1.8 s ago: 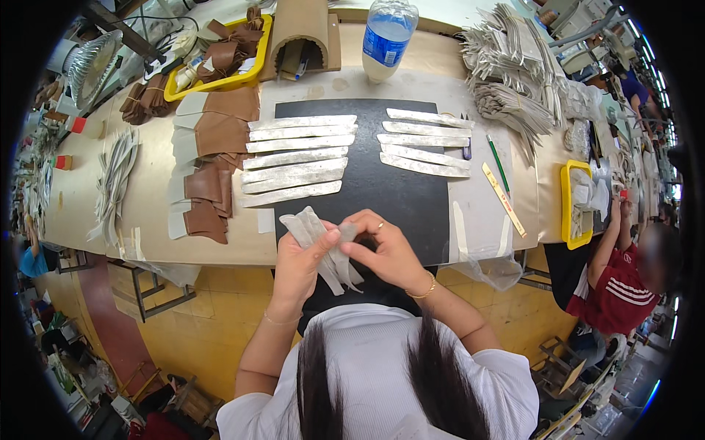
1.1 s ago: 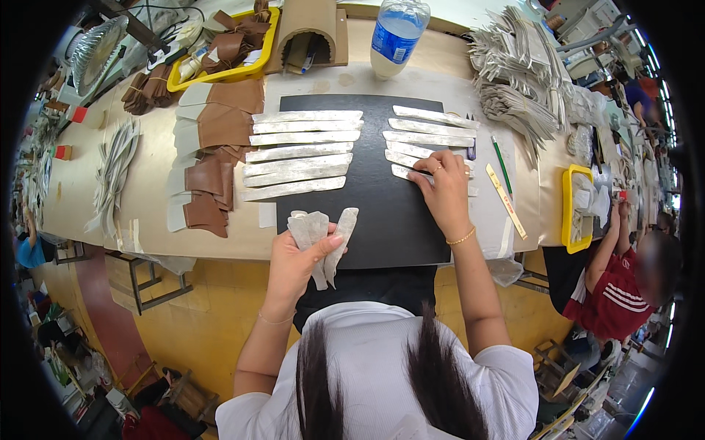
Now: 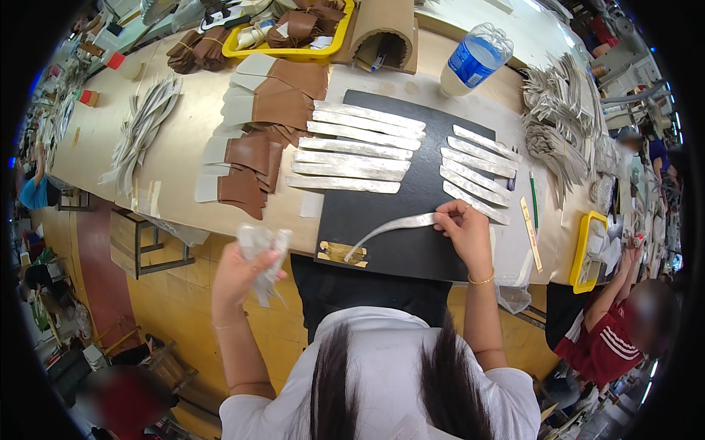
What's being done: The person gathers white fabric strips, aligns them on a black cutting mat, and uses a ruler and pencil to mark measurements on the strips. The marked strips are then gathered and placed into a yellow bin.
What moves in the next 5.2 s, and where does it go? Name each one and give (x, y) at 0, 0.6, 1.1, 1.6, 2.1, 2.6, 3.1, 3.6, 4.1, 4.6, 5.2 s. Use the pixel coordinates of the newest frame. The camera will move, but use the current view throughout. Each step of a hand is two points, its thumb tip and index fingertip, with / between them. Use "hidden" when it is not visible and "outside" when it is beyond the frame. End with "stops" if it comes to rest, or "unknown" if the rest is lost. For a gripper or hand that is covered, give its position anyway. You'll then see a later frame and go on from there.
bunch of white fabric strips: (262, 255) (321, 269) (323, 249) (344, 246) (354, 246) (348, 256) (347, 247) (352, 249) (360, 244) (363, 250) (370, 261)
white fabric strip: (391, 225) (335, 204) (334, 196) (340, 196) stops
white fabric strip: hidden hidden (351, 250) (485, 231) (468, 210) (474, 213) stops
white fabric strip: hidden hidden hidden hidden hidden (378, 234) (412, 299) (474, 232) (470, 229) (473, 222) (475, 225)
left hand: (274, 252)/(275, 248) (338, 275)/(338, 269) (346, 252)/(340, 243) (365, 246)/(360, 234) (373, 242)/(369, 236) (374, 248)/(373, 242) (357, 229)/(363, 229) (366, 234)/(366, 233) (372, 232)/(372, 230) (377, 238)/(378, 236) (388, 247)/(390, 245)
right hand: (436, 214)/(438, 213) (387, 205)/(388, 207) (382, 206)/(391, 202) (486, 227)/(487, 226) (449, 201)/(456, 197) (384, 244)/(386, 229) (421, 286)/(426, 267) (446, 231)/(452, 216) (471, 236)/(478, 230) (441, 243)/(459, 203) (404, 254)/(405, 253)

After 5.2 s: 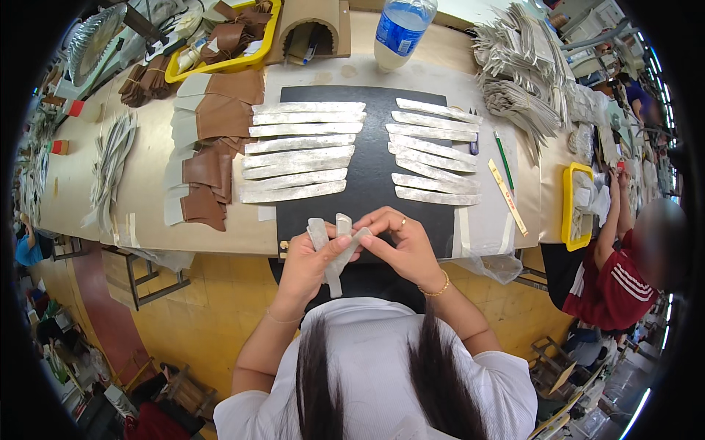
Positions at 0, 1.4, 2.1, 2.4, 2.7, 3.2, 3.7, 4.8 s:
bunch of white fabric strips: (331, 253) (288, 274) (322, 264) (334, 270) (336, 273) (303, 281) (197, 265) (339, 255)
white fabric strip: (350, 247) (290, 207) stops
white fabric strip: hidden (300, 243) (430, 213) (437, 214) stops
white fabric strip: hidden hidden hidden hidden (343, 247) (304, 266) (299, 231) (298, 218)
left hand: (345, 236)/(349, 233) (292, 239)/(313, 242) (304, 220)/(347, 220) (323, 225)/(359, 239) (320, 224)/(353, 234) (295, 250)/(304, 249) (180, 240)/(183, 237) (326, 242)/(313, 211)
right hand: (363, 240)/(364, 239) (312, 248)/(313, 232) (410, 210)/(413, 202) (351, 245)/(346, 218) (352, 253)/(355, 250) (326, 268)/(320, 262) (360, 226)/(362, 226) (378, 273)/(376, 263)

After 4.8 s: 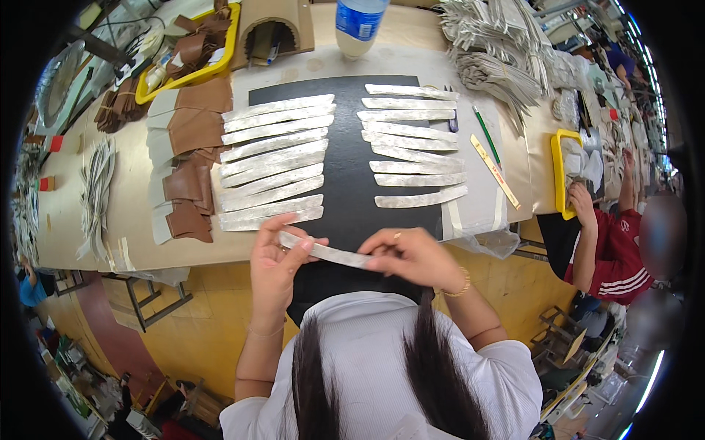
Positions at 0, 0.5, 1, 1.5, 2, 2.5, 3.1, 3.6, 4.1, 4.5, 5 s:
bunch of white fabric strips: (325, 252) (409, 213) (420, 203) stops
yellow ruler: (496, 170) (496, 170) (496, 170) (473, 167) (492, 154) (480, 188) (358, 203) (258, 223) stops
green pencil: (487, 135) (487, 135) (487, 135) (487, 135) (487, 135) (487, 135) (487, 135) (481, 134) (505, 157) (492, 176) (398, 196)
left hand: (309, 241)/(293, 211) (379, 225)/(375, 213) (420, 258)/(420, 209) (465, 366)/(490, 344) (416, 414)/(427, 419) (425, 420)/(430, 406) (353, 220)/(350, 195) (277, 229)/(273, 214) (287, 227)/(284, 216) stops
right hand: (367, 265)/(365, 255) (440, 209)/(449, 204) (464, 175)/(473, 169) (472, 169)/(478, 163) (490, 158)/(492, 153) (507, 180)/(503, 165) (432, 150)/(444, 121) (482, 145)/(487, 148) (490, 151)/(487, 147) (465, 159)/(477, 161) (355, 195)/(358, 194)

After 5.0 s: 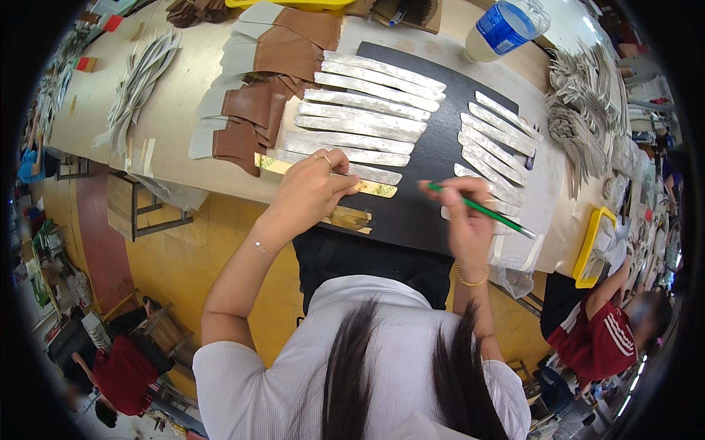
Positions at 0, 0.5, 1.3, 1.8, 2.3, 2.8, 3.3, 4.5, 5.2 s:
yellow ruler: (326, 177) (318, 175) (328, 165) (332, 166) (325, 163) (321, 162) (323, 152) (331, 153) (332, 152)
green pencil: (480, 209) (404, 190) (486, 192) (484, 197) (424, 184) (400, 174) (475, 171) (421, 159) (433, 151)
left hand: (352, 190)/(356, 182) (355, 189)/(354, 186) (349, 178)/(353, 168) (354, 179)/(359, 168) (354, 178)/(359, 167) (356, 175)/(353, 172) (351, 165)/(353, 152) (365, 163)/(365, 153) (364, 160)/(366, 150)
right hand: (442, 190)/(442, 190) (369, 181)/(375, 183) (454, 171)/(448, 170) (453, 177)/(447, 177) (389, 176)/(391, 176) (367, 168)/(375, 171) (439, 152)/(434, 152) (388, 154)/(392, 158) (397, 141)/(398, 146)

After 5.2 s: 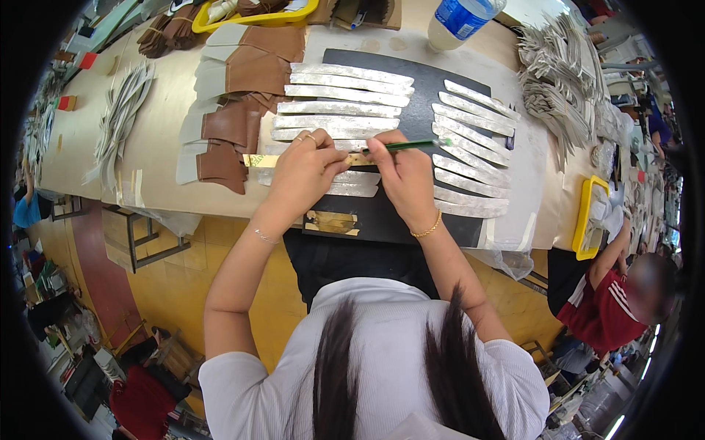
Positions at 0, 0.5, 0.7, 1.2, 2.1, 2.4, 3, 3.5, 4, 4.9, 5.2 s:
yellow ruler: (310, 161) (316, 144) (317, 144) (316, 144) (315, 145) (318, 131) (321, 132) (314, 132) (316, 132) (327, 121) (322, 121)
green pencil: (408, 145) (456, 158) (454, 159) (435, 149) (409, 132) (466, 136) (447, 137) (394, 123) (404, 121) (460, 133) (405, 115)
left hand: (343, 164)/(343, 154) (342, 150)/(342, 138) (343, 151)/(343, 140) (344, 152)/(343, 142) (346, 151)/(347, 140) (343, 137)/(344, 124) (349, 140)/(349, 129) (352, 136)/(342, 135) (350, 136)/(350, 127) (354, 129)/(355, 118) (356, 127)/(355, 119)
right hand: (370, 140)/(373, 146) (424, 142)/(416, 147) (421, 145)/(414, 150) (395, 140)/(394, 141) (372, 126)/(375, 131) (431, 118)/(426, 121) (410, 123)/(408, 126) (362, 123)/(368, 127) (374, 117)/(378, 122) (424, 117)/(420, 123) (375, 113)/(380, 116)

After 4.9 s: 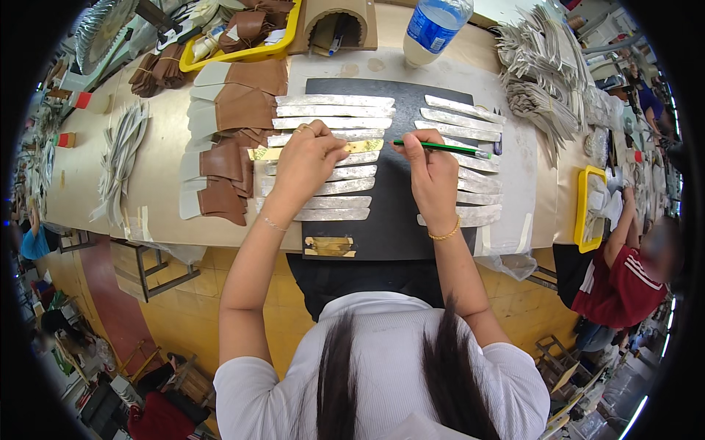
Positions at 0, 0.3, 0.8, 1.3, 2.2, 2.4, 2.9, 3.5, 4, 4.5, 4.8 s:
yellow ruler: (316, 150) (312, 150) (312, 150) (314, 137) (315, 137) (314, 136) (314, 136) (320, 122) stops
green pencil: (443, 147) (389, 137) (372, 127) (449, 131) (419, 131) (386, 123) (369, 118) (456, 126) (446, 133) (386, 111) (380, 113)
left hand: (343, 154)/(342, 143) (344, 152)/(343, 144) (343, 152)/(342, 150) (340, 141)/(338, 132) (343, 142)/(343, 132) (344, 141)/(342, 135) (344, 141)/(343, 134) (345, 127)/(344, 119) (349, 130)/(350, 122) stops
right hand: (406, 137)/(404, 142) (360, 138)/(365, 140) (347, 135)/(357, 138) (414, 116)/(410, 123) (385, 127)/(389, 129) (360, 125)/(364, 127) (347, 125)/(354, 126) (419, 110)/(416, 115) (414, 120)/(413, 126) (360, 114)/(367, 117) (358, 115)/(364, 116)

